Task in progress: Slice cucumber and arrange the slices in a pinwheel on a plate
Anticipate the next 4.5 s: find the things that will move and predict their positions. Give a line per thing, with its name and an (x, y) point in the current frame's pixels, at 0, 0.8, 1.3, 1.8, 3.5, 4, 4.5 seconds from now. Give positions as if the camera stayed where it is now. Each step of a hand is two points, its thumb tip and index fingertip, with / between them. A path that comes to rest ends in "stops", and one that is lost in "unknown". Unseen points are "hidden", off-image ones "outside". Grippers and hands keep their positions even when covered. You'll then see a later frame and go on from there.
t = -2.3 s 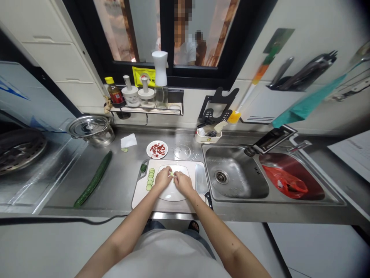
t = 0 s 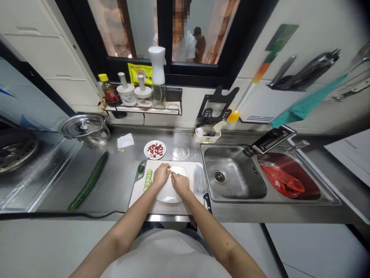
thin cucumber slice: (146, 188) (146, 188) (146, 188) (146, 188) (163, 187) (167, 183) (168, 182)
left hand: (169, 170)/(170, 168) (153, 177)/(153, 177) (144, 190)/(142, 188) (146, 189)/(143, 189) (162, 183)/(159, 181) (163, 178)/(165, 184) (166, 181)/(164, 175)
right hand: (173, 176)/(172, 174) (173, 185)/(171, 181) (178, 189)/(176, 189) (181, 190)/(177, 189) (166, 182)/(165, 184) (171, 179)/(169, 181) (171, 182)/(169, 184)

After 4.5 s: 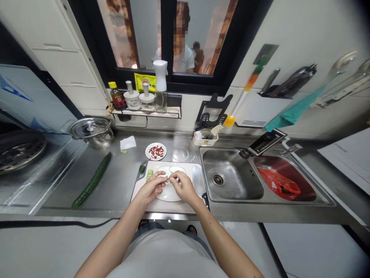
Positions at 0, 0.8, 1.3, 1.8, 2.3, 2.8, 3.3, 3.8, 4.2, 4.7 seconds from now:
left hand: (167, 177)/(165, 173) (169, 177)/(167, 170) (171, 171)/(167, 168) (168, 172)/(167, 170) (168, 171)/(168, 170) (169, 172)/(169, 171) (169, 177)/(172, 173) stops
right hand: (171, 178)/(169, 181) (170, 177)/(169, 180) (174, 170)/(173, 171) (174, 169)/(172, 170) (174, 169)/(173, 170) (174, 169)/(173, 170) (174, 170)/(173, 170) (176, 171)/(175, 171) stops

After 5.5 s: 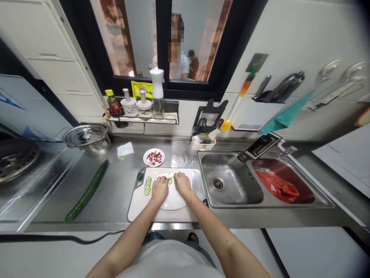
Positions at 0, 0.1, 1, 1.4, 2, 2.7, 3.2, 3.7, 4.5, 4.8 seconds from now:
left hand: (166, 185)/(170, 179) (166, 185)/(170, 180) (166, 184)/(170, 179) (166, 184)/(170, 179) (167, 184)/(170, 179) (164, 184)/(167, 179) (143, 187)/(145, 182) (144, 193)/(143, 192) (145, 191)/(144, 191) (150, 188)/(148, 187)
right hand: (177, 178)/(175, 178) (176, 178)/(175, 178) (176, 178)/(175, 178) (176, 179)/(175, 178) (175, 179)/(174, 179) (177, 179)/(176, 179) (182, 185)/(179, 184) (182, 196)/(179, 197) (183, 197)/(180, 197) (181, 195)/(178, 195)

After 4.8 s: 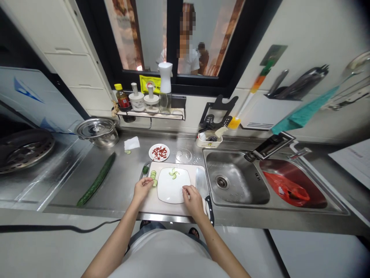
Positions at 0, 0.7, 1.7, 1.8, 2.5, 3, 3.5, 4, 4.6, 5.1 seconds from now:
thin cucumber slice: (154, 182) (174, 179) (177, 176) (177, 173) (179, 171) (183, 176) (183, 182) stops
left hand: (155, 181)/(153, 180) (173, 173)/(171, 170) (178, 174)/(175, 169) (177, 174)/(174, 168) (181, 174)/(177, 167) (182, 177)/(181, 171) (179, 182)/(182, 179) stops
right hand: (185, 190)/(182, 190) (178, 175)/(177, 178) (182, 176)/(179, 179) (181, 178)/(178, 178) (183, 176)/(182, 179) (185, 179)/(184, 180) (186, 185)/(185, 186) stops

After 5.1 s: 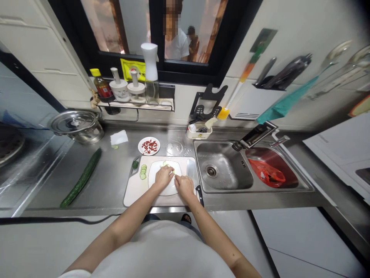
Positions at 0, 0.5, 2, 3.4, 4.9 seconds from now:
thin cucumber slice: (143, 176) (143, 176) (143, 176) (149, 172) (162, 172)
left hand: (173, 173)/(174, 170) (173, 172)/(174, 170) (159, 174)/(159, 172) (148, 172)/(145, 171) (162, 174)/(160, 165)
right hand: (176, 179)/(176, 179) (176, 179)/(176, 178) (176, 183)/(176, 185) (174, 178)/(172, 177) (165, 175)/(165, 177)

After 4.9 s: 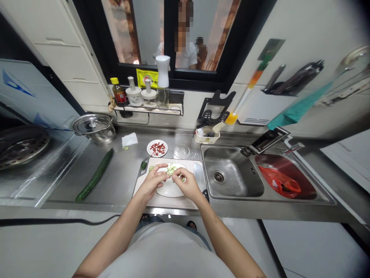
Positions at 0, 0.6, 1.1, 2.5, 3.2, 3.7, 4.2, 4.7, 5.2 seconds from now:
thin cucumber slice: (171, 173) (171, 173) (172, 173) (181, 175) stops
left hand: (170, 175)/(168, 166) (171, 176)/(169, 166) (173, 177)/(171, 171) (177, 176)/(178, 175) (178, 176)/(178, 175) (178, 179)/(182, 178) (178, 180)/(182, 178) (178, 181)/(182, 178) (177, 178)/(178, 177)
right hand: (173, 175)/(173, 177) (173, 176)/(172, 179) (176, 176)/(175, 177) (184, 174)/(183, 175) (184, 174)/(183, 174) (187, 176)/(188, 174) stops

